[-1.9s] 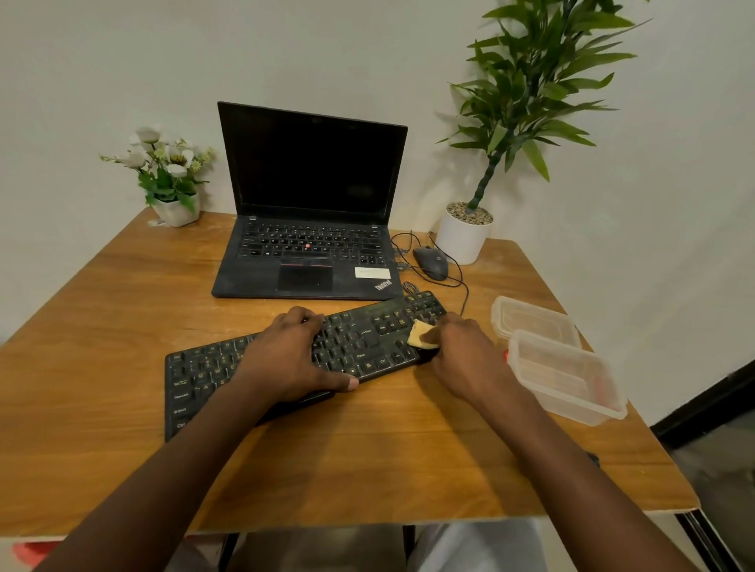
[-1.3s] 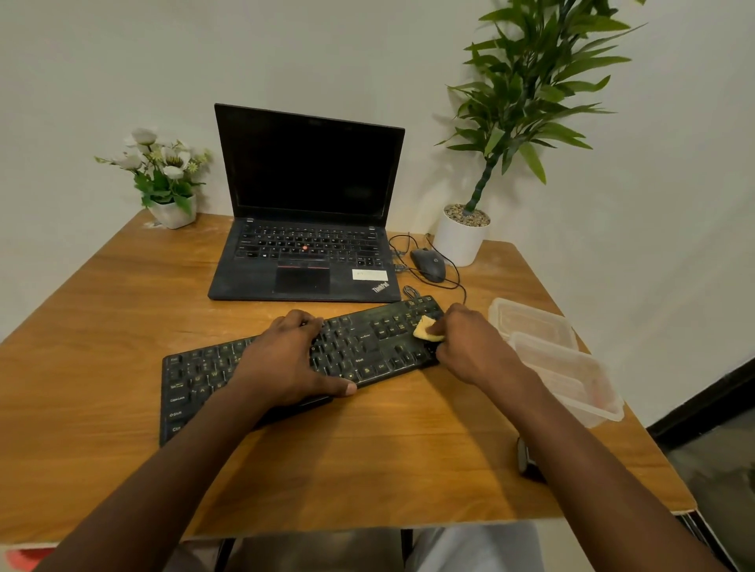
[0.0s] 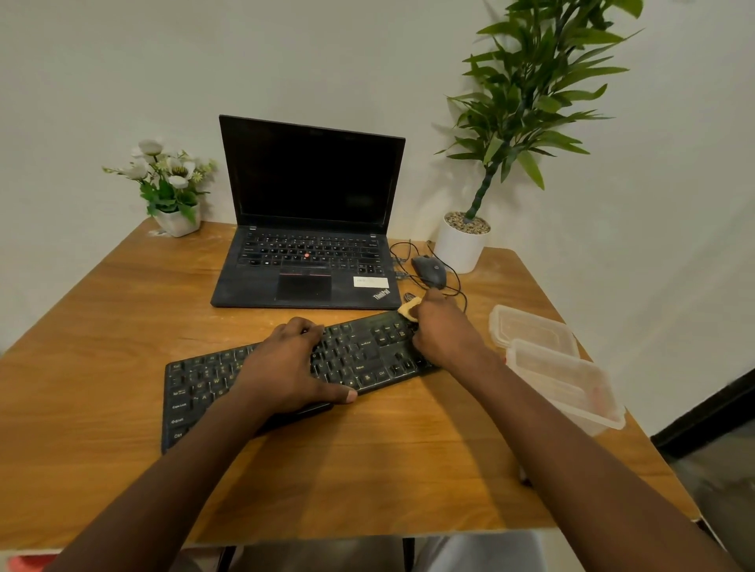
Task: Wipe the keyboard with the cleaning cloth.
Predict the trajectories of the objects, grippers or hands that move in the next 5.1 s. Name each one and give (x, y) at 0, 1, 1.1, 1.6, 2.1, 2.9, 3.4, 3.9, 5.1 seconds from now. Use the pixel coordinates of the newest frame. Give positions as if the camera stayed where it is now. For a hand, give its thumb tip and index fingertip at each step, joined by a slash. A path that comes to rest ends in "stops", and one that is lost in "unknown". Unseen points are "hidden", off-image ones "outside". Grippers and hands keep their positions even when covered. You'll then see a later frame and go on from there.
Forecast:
black external keyboard: (307, 370) (305, 374) (304, 371) (321, 371) (319, 368) (315, 367) (312, 332) (309, 333) (325, 336)
yellow cleaning cloth: (409, 309) (400, 342) (417, 353) (446, 425) (472, 442) stops
left hand: (362, 393)/(325, 319) (364, 394)/(327, 320) (364, 394)/(326, 320) (362, 391)/(325, 319) (287, 385)/(278, 355) (151, 377)/(143, 378) (189, 315)/(185, 314) (190, 313)/(183, 312) (442, 400)/(443, 372)
right hand: (418, 330)/(418, 317) (404, 332)/(380, 319) (422, 345)/(398, 329) (458, 449)/(436, 415) (401, 373)/(396, 351) (415, 310)/(423, 302) (419, 303)/(429, 301) (412, 312)/(424, 307) (480, 440)/(487, 405)

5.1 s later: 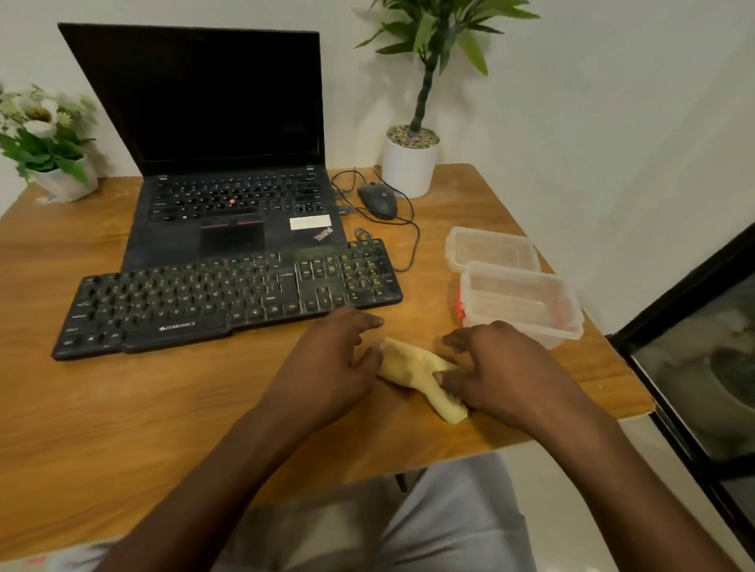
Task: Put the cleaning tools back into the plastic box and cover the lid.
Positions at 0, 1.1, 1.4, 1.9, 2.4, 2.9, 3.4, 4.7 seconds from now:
yellow cleaning cloth: (422, 375) (492, 301) (526, 280) (516, 307) (506, 309) (526, 313) stops
small black rectangular cleaning tool: (509, 391) (509, 391) (509, 391) (509, 391) (509, 391) (509, 391) (505, 388) (513, 303)
left hand: (387, 342)/(387, 312) (465, 289)/(459, 288) (499, 276)/(492, 264) (491, 293)/(492, 279) (480, 292)/(488, 279) (498, 338)/(489, 340) (498, 378)/(486, 397) (490, 287)/(481, 295)
right hand: (432, 375)/(440, 337) (521, 342)/(523, 285) (564, 299)/(556, 267) (539, 306)/(530, 283) (537, 300)/(529, 274) (546, 360)/(554, 352) (539, 385)/(548, 400) (541, 293)/(548, 282)

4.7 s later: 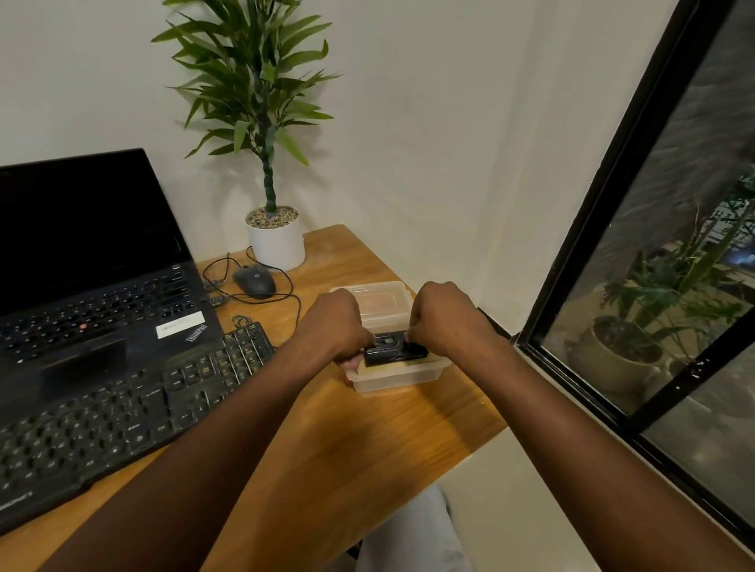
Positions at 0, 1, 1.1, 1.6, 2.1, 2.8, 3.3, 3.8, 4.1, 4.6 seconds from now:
clear plastic lid: (376, 302) (369, 299) (368, 292) (383, 292) (391, 338) (393, 341) (394, 341) (394, 341) (394, 340) (390, 334)
left hand: (364, 342)/(358, 353) (319, 308)/(320, 304) (321, 294)/(321, 293) (328, 299)/(320, 286) (345, 347)/(336, 331) (348, 358)/(335, 351) (346, 360)/(344, 357) (342, 356)/(338, 364) (342, 356)/(341, 370) (332, 349)/(330, 366)
right hand: (412, 334)/(415, 321) (399, 296)/(410, 295) (400, 288)/(414, 290) (431, 288)/(437, 280) (438, 334)/(445, 318) (436, 343)/(447, 327) (437, 344)/(441, 348) (438, 343)/(444, 346) (436, 340)/(444, 347) (434, 330)/(445, 340)

